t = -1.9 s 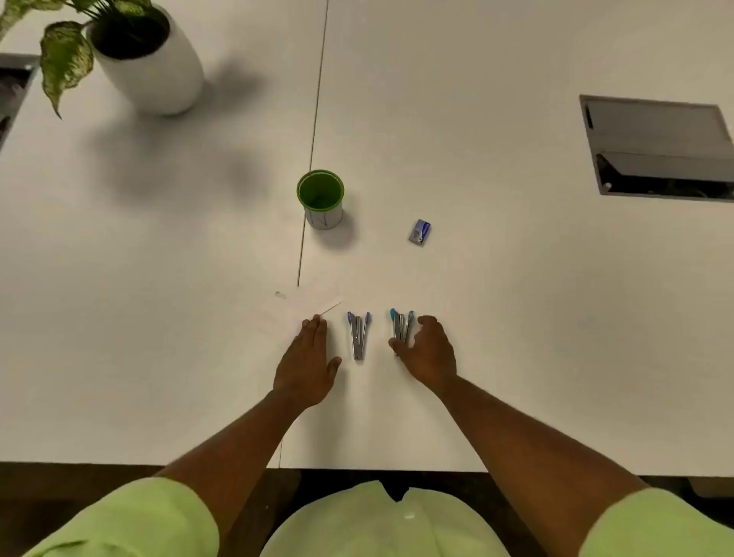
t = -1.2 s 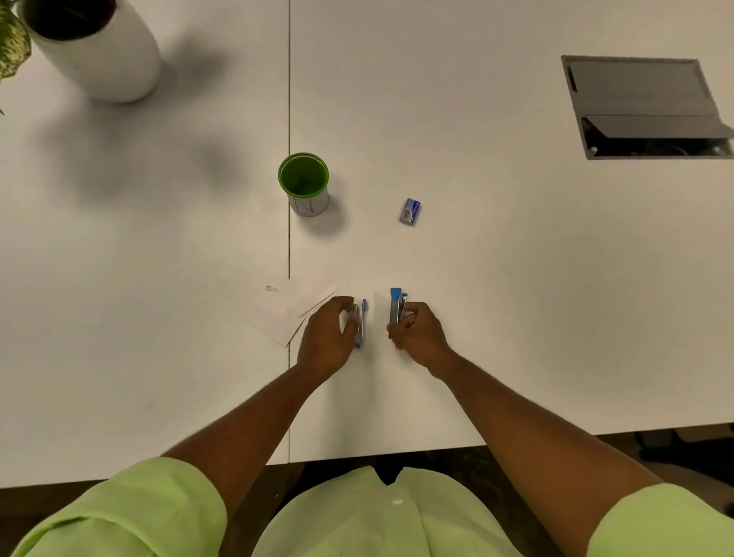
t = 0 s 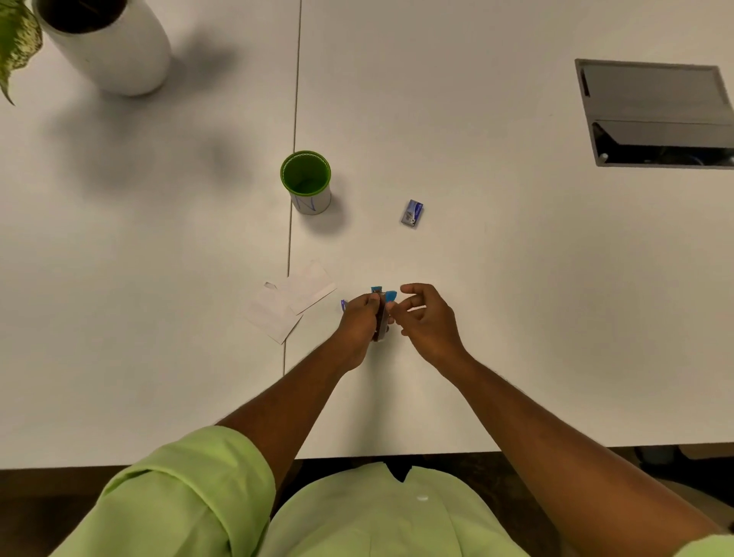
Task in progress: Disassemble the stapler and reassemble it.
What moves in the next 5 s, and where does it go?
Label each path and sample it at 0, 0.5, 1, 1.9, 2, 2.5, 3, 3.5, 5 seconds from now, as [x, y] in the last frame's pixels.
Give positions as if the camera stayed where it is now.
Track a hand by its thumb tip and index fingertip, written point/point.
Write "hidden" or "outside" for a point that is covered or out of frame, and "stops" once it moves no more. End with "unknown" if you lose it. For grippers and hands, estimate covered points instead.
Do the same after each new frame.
light blue metal stapler: [382, 312] [383, 314] [375, 319] [384, 317] [387, 318] [385, 322] [382, 331] [380, 335] [384, 345]
left hand: [373, 295]/[386, 302] [371, 292]/[391, 298] [354, 298]/[371, 310] [369, 271]/[392, 278] [370, 273]/[393, 278] [375, 288]/[400, 290] [373, 301]/[394, 301] [377, 306]/[387, 309] [377, 313]/[401, 312]
right hand: [390, 301]/[403, 290] [382, 294]/[393, 295] [379, 310]/[392, 307] [391, 319]/[394, 315] [388, 312]/[392, 310] [383, 323]/[384, 311] [391, 289]/[394, 302] [374, 287]/[391, 303] [388, 329]/[388, 330]

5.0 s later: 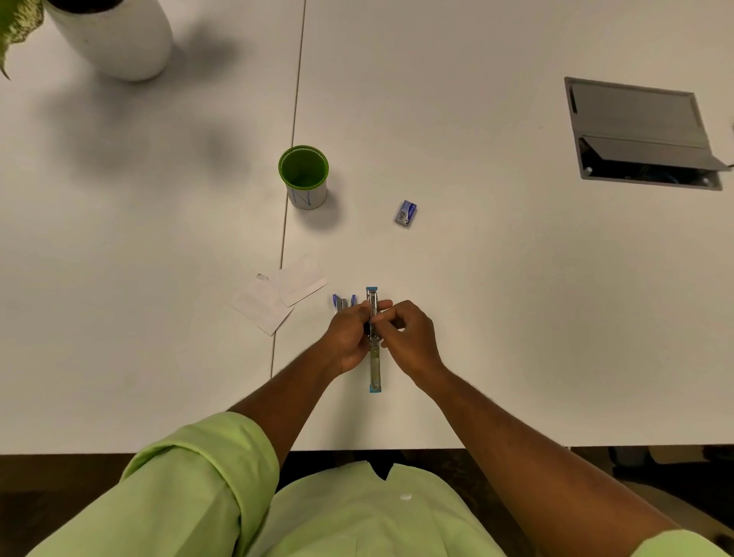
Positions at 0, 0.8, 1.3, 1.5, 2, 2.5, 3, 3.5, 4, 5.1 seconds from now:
light blue metal stapler: [374, 339] [378, 345] [376, 340] [375, 339] [375, 338] [377, 340] [378, 342] [376, 343] [377, 344] [417, 322]
left hand: [368, 307]/[392, 307] [372, 311]/[390, 315] [369, 305]/[387, 309] [369, 305]/[388, 310] [372, 307]/[393, 311] [374, 307]/[390, 307] [379, 307]/[392, 310] [373, 311]/[396, 312] [371, 313]/[394, 314] [427, 298]/[414, 296]
right hand: [379, 323]/[379, 323] [384, 334]/[380, 329] [383, 322]/[378, 313] [383, 321]/[377, 313] [380, 326]/[380, 323] [389, 310]/[380, 290] [387, 314]/[381, 303] [387, 334]/[375, 313] [387, 338]/[379, 318] [424, 313]/[411, 312]

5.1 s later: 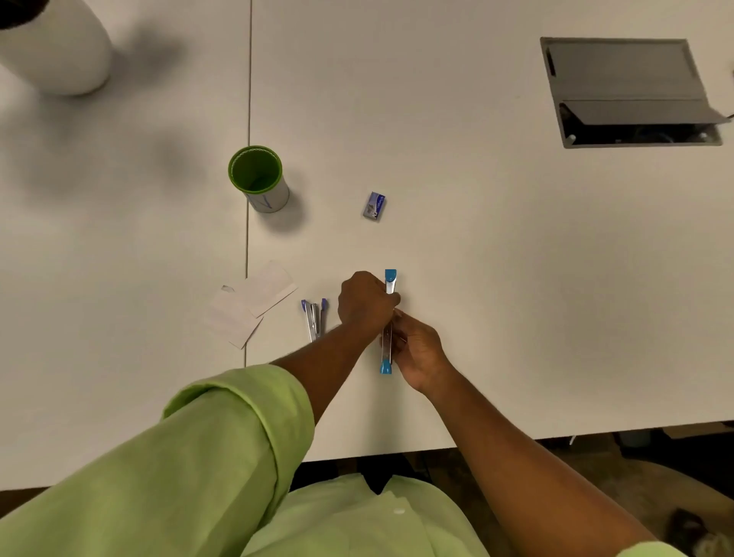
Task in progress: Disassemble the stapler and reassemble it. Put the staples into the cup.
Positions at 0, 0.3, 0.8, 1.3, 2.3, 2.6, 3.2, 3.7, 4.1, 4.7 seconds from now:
light blue metal stapler: [389, 323] [391, 328] [383, 330] [374, 329] [409, 316] [386, 320] [367, 331] [362, 323] stops
left hand: [398, 296]/[385, 295] [399, 298]/[387, 305] [381, 302]/[375, 314] [376, 310]/[366, 316] [351, 300]/[360, 311] [381, 299]/[383, 307] [359, 322]/[360, 316] [315, 294]/[324, 285] [260, 314]/[249, 289] [268, 320]/[247, 287]
right hand: [395, 313]/[383, 312] [396, 318]/[385, 322] [389, 323]/[384, 326] [379, 330]/[378, 330] [408, 316]/[403, 314] [379, 326]/[389, 321] [362, 341]/[372, 329] [358, 331]/[365, 325] [361, 335]/[377, 326] [384, 324]/[389, 317]

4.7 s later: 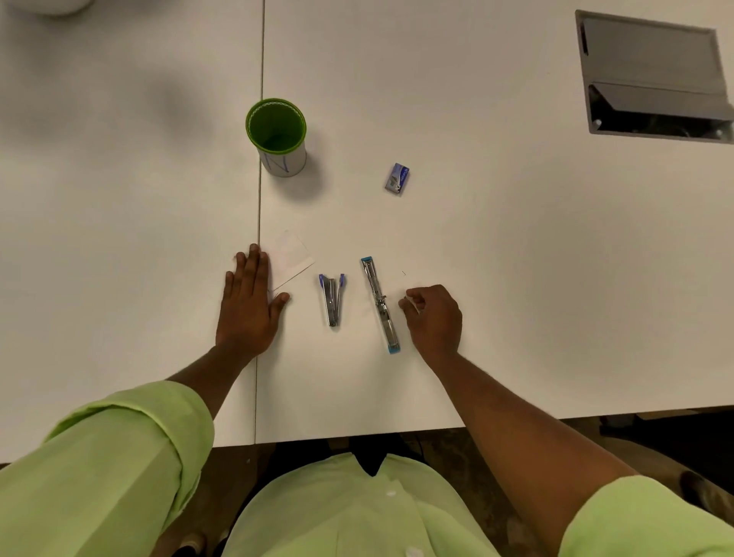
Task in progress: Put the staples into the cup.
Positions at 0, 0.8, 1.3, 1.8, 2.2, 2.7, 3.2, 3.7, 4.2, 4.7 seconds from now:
right hand: [404, 303]/[409, 297] [408, 275]/[409, 269] [412, 267]/[409, 271] [426, 274]/[420, 268] [403, 271]/[409, 278] [398, 270]/[415, 274] [408, 279]/[407, 275] [388, 262]/[418, 279] [407, 278]/[411, 282] [407, 266]/[405, 265]

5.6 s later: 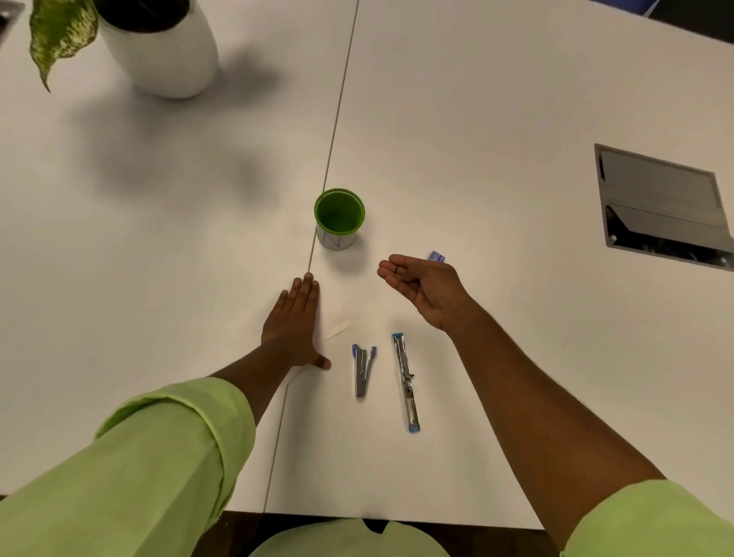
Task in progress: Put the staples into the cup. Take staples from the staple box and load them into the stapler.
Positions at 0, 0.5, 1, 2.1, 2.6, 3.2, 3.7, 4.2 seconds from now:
small blue staple box: [436, 258] [436, 258] [436, 258] [436, 258] [432, 266] [427, 285] [409, 311] [401, 340]
left hand: [334, 364]/[311, 279] [334, 363]/[309, 275] [335, 363]/[309, 275] [340, 321]/[325, 280] [338, 319]/[328, 284] [338, 319]/[328, 284] [351, 321]/[333, 285] [382, 334]/[384, 319]
right hand: [401, 277]/[391, 265] [359, 212]/[354, 209] [348, 207]/[344, 201] [430, 285]/[430, 279] [426, 277]/[434, 247] [426, 297]/[430, 274] [406, 329]/[411, 302] [403, 364]/[411, 320]

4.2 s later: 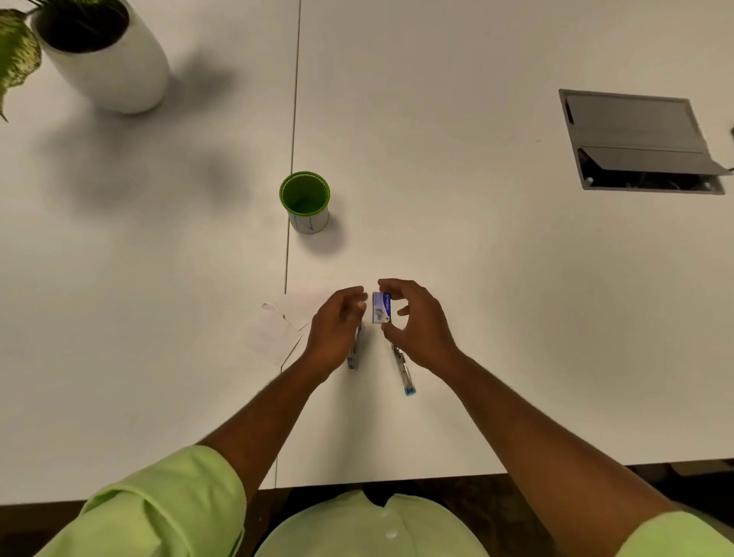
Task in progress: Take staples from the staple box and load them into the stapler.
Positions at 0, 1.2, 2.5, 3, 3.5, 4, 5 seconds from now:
small blue staple box: [381, 307] [369, 317] [363, 323] [363, 320] [368, 316] stops
short strip of staples: hidden hidden hidden hidden [421, 306] [429, 328] hidden
left hand: [359, 302]/[361, 289] [360, 312]/[356, 312] [373, 321]/[371, 313] [377, 319]/[372, 311] [372, 317]/[372, 306] [372, 320]/[373, 309] [378, 315]/[383, 307]
right hand: [384, 327]/[385, 284] [391, 334]/[388, 312] [393, 317]/[399, 319] [389, 315]/[396, 322] [426, 308]/[427, 312] [434, 330]/[430, 334] [383, 321]/[385, 317]

